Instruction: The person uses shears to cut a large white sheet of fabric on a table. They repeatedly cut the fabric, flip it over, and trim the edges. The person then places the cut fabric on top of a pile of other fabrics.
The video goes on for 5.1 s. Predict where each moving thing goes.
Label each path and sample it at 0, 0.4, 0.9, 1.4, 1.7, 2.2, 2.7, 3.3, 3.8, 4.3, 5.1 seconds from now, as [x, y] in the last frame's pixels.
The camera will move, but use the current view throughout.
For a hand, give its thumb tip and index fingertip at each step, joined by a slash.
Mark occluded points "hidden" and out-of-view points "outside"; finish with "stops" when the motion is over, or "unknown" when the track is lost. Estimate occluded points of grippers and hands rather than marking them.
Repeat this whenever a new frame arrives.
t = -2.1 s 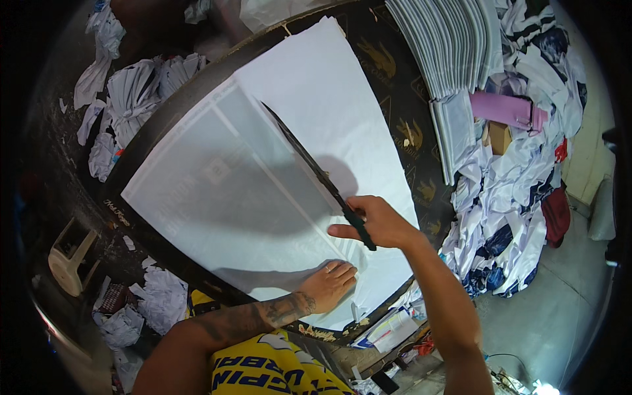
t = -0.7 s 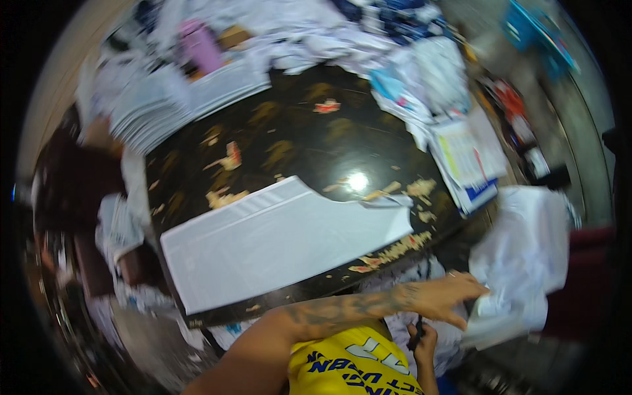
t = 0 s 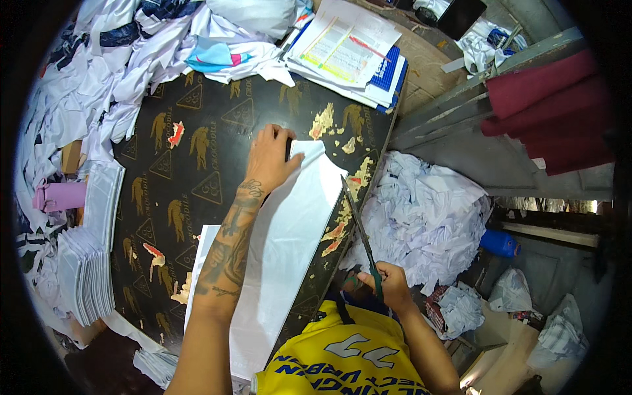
long green-handled shears: [363, 237] [363, 241] [355, 270] [337, 251] [333, 249] [325, 239] [320, 220] [373, 165] [346, 115] [337, 177] [398, 157]
pale grey-white striped jersey panel: [272, 252] [270, 250] [254, 255] [268, 255] [262, 250] [265, 245] [267, 246] [262, 265] [257, 267] [231, 283] [241, 279]
left hand: [292, 144]/[288, 130] [279, 171]/[277, 161] [313, 236]/[308, 233] [269, 222]/[265, 213] [293, 240]/[289, 227] [290, 243]/[287, 227] [288, 248]/[287, 231] [306, 226]/[297, 214] [261, 292]/[231, 308] [238, 279]/[217, 278] [286, 312]/[277, 318]
right hand: [359, 275]/[372, 284] [359, 282]/[376, 290] [354, 311]/[362, 304] [327, 285]/[335, 280] [321, 289]/[332, 289] [305, 278]/[322, 285] [300, 261]/[317, 269] [365, 199]/[388, 207] [367, 147]/[392, 146] [365, 201]/[383, 193] [429, 163]/[431, 151]

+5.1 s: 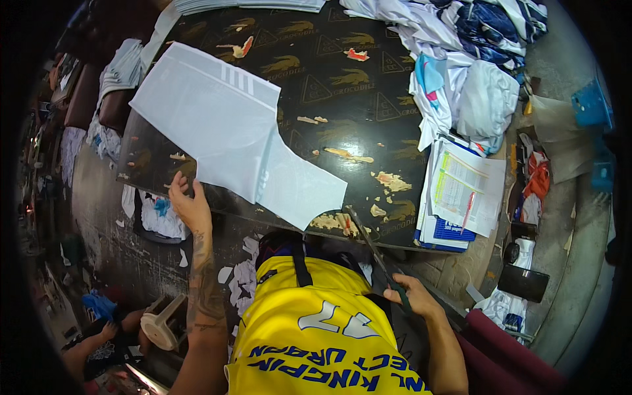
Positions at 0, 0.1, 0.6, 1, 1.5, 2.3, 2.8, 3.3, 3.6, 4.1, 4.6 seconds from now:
long green-handled shears: [377, 259] [374, 263] [339, 250] [331, 242] [325, 231] [316, 206] [388, 216] [361, 199] [376, 203] [312, 195] [299, 183]
pale grey-white striped jersey panel: [227, 133] [228, 133] [240, 142] [244, 146] [243, 140] [237, 125] [229, 129] [233, 137] [220, 126] [199, 91] [205, 87]
left hand: [206, 176]/[199, 169] [232, 195]/[226, 181] [289, 228]/[292, 219] [288, 229]/[292, 221] [288, 231]/[292, 222] [289, 230]/[294, 220] [326, 228]/[329, 196] [324, 225]/[330, 198] [248, 167]/[241, 149] [272, 172]/[274, 166] [277, 174]/[282, 167]
right hand: [380, 289]/[390, 290] [380, 298]/[389, 296] [340, 286]/[351, 278] [327, 284]/[347, 285] [321, 274]/[342, 280] [308, 243]/[331, 256] [402, 247]/[415, 244] [374, 232]/[391, 229] [379, 237]/[391, 237] [310, 232]/[330, 238] [284, 217]/[305, 227]

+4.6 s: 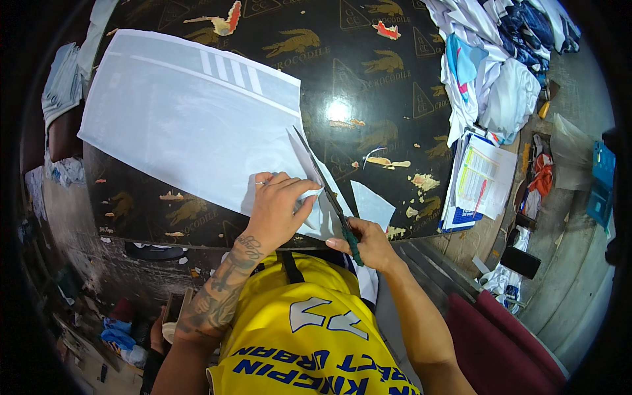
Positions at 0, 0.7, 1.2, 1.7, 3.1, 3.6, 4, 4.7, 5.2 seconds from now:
long green-handled shears: [331, 197] [312, 188] [303, 174] [297, 161] [466, 193] stops
pale grey-white striped jersey panel: [207, 128] [197, 131] [190, 135] [188, 139] [196, 102] [209, 103] [209, 103] [216, 114] [213, 115]
small triangular white fabric piece: [372, 205] [372, 205] [372, 205] [372, 205] [359, 203] [353, 209] [204, 156] [194, 162] hidden
left hand: [313, 200]/[315, 190] [282, 202]/[287, 188] [276, 199]/[285, 190] [272, 203]/[282, 193] [273, 188]/[259, 179] [336, 223]/[325, 171] [196, 171]/[199, 168] [313, 242]/[306, 232] [153, 174]/[139, 172]
right hand: [327, 242]/[344, 241] [300, 238]/[322, 245] [284, 226]/[306, 235] [274, 208]/[294, 224] [350, 175]/[355, 167] [350, 185]/[356, 181] [211, 111]/[215, 82] [372, 195]/[371, 180] [148, 65]/[164, 43]

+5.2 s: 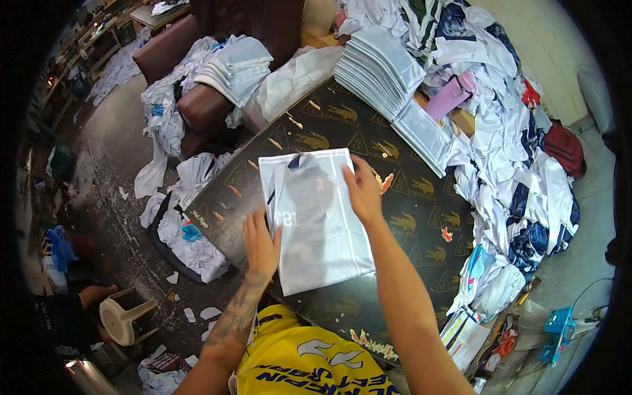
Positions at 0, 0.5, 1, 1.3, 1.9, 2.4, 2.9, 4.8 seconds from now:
pale grey-white striped jersey panel: [316, 219] [308, 226] [309, 224] [346, 144] [385, 60] [391, 55] stops
navy and white 'JULIO 17' printed fabric: [548, 197] [548, 197] [548, 197] [548, 197] [548, 197] [548, 197] [552, 202] [331, 222]
left hand: [284, 230]/[273, 218] [275, 288]/[271, 282] [269, 207]/[258, 201] [315, 106]/[313, 96] [344, 26]/[344, 26] [278, 214]/[276, 169] [273, 214]/[273, 162] [156, 237]/[158, 214]
right hand: [345, 175]/[353, 167] [369, 263]/[370, 263] [350, 213]/[364, 210] [390, 147]/[399, 146] [415, 81]/[423, 89] [501, 240]/[503, 246] [546, 225]/[547, 226] [461, 304]/[466, 286]

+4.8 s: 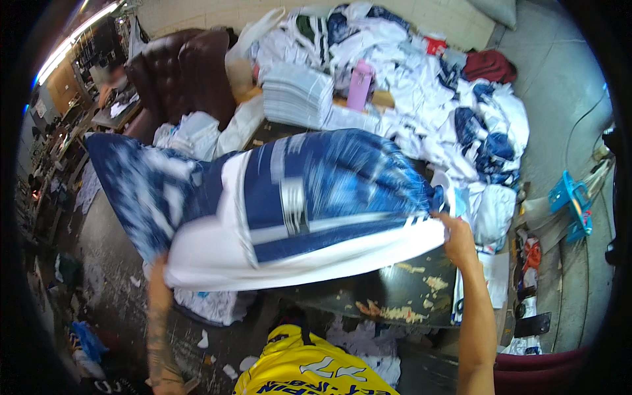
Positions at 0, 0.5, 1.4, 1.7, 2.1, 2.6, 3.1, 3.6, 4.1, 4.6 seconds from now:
long green-handled shears: [473, 290] [473, 290] [473, 290] [468, 292] [409, 358] [360, 320] [337, 285] [315, 255] [291, 222] [269, 185]
navy and white 'JULIO 17' printed fabric: [286, 207] [312, 232] [331, 224] [342, 229] [324, 238] [312, 255] [269, 254] [249, 256] [246, 267] [242, 239]
left hand: [168, 274]/[166, 257] [233, 235]/[220, 214] [269, 210]/[261, 194] [345, 325]/[348, 311] [344, 317]/[343, 315] [348, 323]/[350, 320] [348, 330]/[349, 319] [347, 321]/[349, 319] [348, 314]/[354, 321] [299, 241]/[298, 245]
right hand: [440, 230]/[435, 213] [362, 322]/[379, 299] [446, 286]/[467, 280] [460, 307]/[469, 304] [409, 375]/[410, 362] [369, 347]/[378, 347] [341, 314]/[357, 317] [313, 277]/[336, 286] [285, 240]/[306, 252] [261, 198]/[281, 216]

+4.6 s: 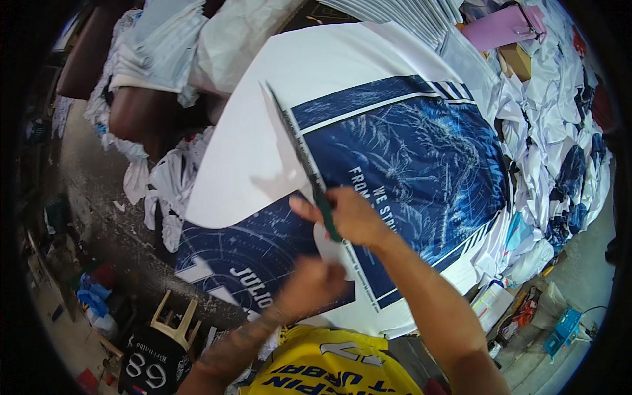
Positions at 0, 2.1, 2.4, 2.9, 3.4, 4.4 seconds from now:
long green-handled shears: [308, 168] [477, 312] stops
navy and white 'JULIO 17' printed fabric: [252, 232] [346, 276] [369, 268] [365, 240] [393, 237] [391, 316]
left hand: [347, 276]/[344, 276] [301, 244]/[297, 216] [268, 252]/[255, 234] [306, 130]/[298, 90] [273, 130]/[264, 92] [182, 274]/[181, 252]
right hand: [293, 206]/[323, 224] [417, 322]/[410, 317] [419, 325]/[437, 318] [448, 244]/[467, 230] [473, 279]/[478, 273] [454, 371]/[465, 360]

